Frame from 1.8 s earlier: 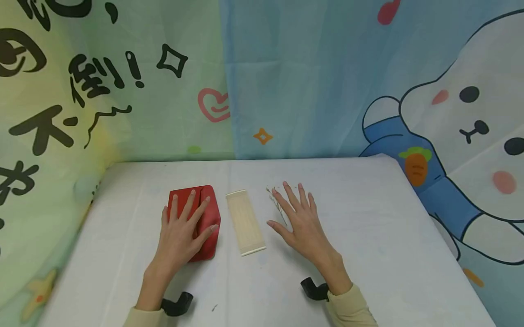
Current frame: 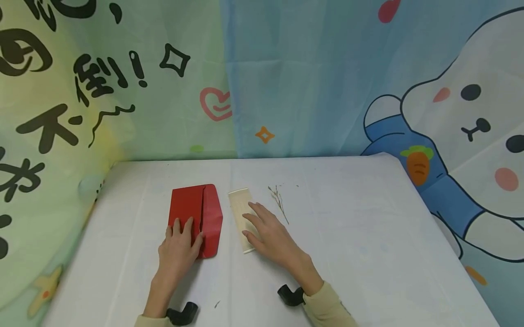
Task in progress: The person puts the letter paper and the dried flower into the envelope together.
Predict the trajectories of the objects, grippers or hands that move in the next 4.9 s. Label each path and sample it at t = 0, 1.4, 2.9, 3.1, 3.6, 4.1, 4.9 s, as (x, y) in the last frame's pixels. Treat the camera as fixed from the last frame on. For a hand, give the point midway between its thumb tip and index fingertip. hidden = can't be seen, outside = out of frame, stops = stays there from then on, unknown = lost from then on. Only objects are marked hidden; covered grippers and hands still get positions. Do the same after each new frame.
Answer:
left hand: (209, 225) (209, 222) (214, 238) stops
right hand: (256, 222) (222, 234) (225, 236) (230, 235) (242, 232) (257, 222) (263, 219)

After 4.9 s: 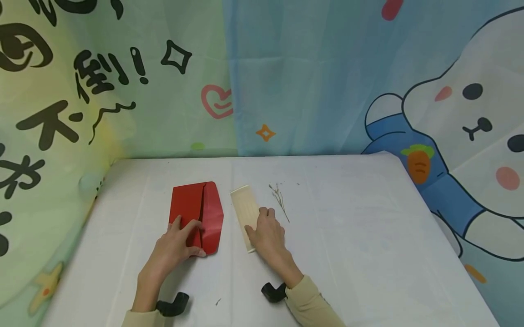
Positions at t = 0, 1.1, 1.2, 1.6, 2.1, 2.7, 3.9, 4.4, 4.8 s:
folded cream letter paper: (247, 217) (243, 217) (242, 217) (237, 215) (229, 215) (220, 215) (208, 216) stops
right hand: (264, 217) (264, 213) (264, 212) (258, 212) (251, 211) (242, 212) (228, 215) (224, 217) (220, 218)

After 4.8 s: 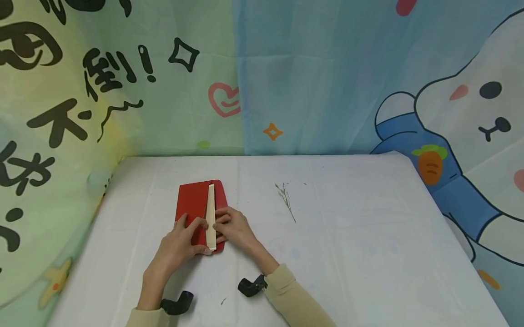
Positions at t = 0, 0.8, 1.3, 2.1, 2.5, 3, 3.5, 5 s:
right hand: (226, 217) (220, 219) (218, 220) (223, 223) (236, 218) (265, 207) (291, 202) (290, 205)

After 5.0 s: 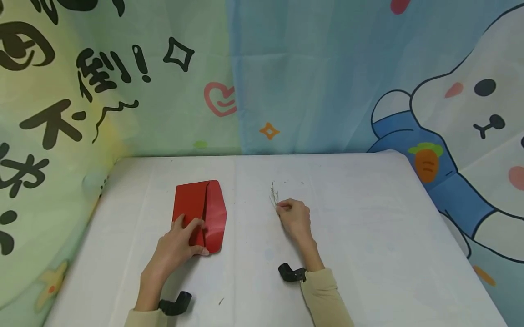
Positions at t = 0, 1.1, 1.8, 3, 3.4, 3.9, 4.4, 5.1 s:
dried flower sprig: (276, 203) (247, 207) (234, 210) (210, 209) (204, 211) hidden hidden hidden
right hand: (288, 204) (259, 209) (246, 212) (224, 213) (218, 213) stops

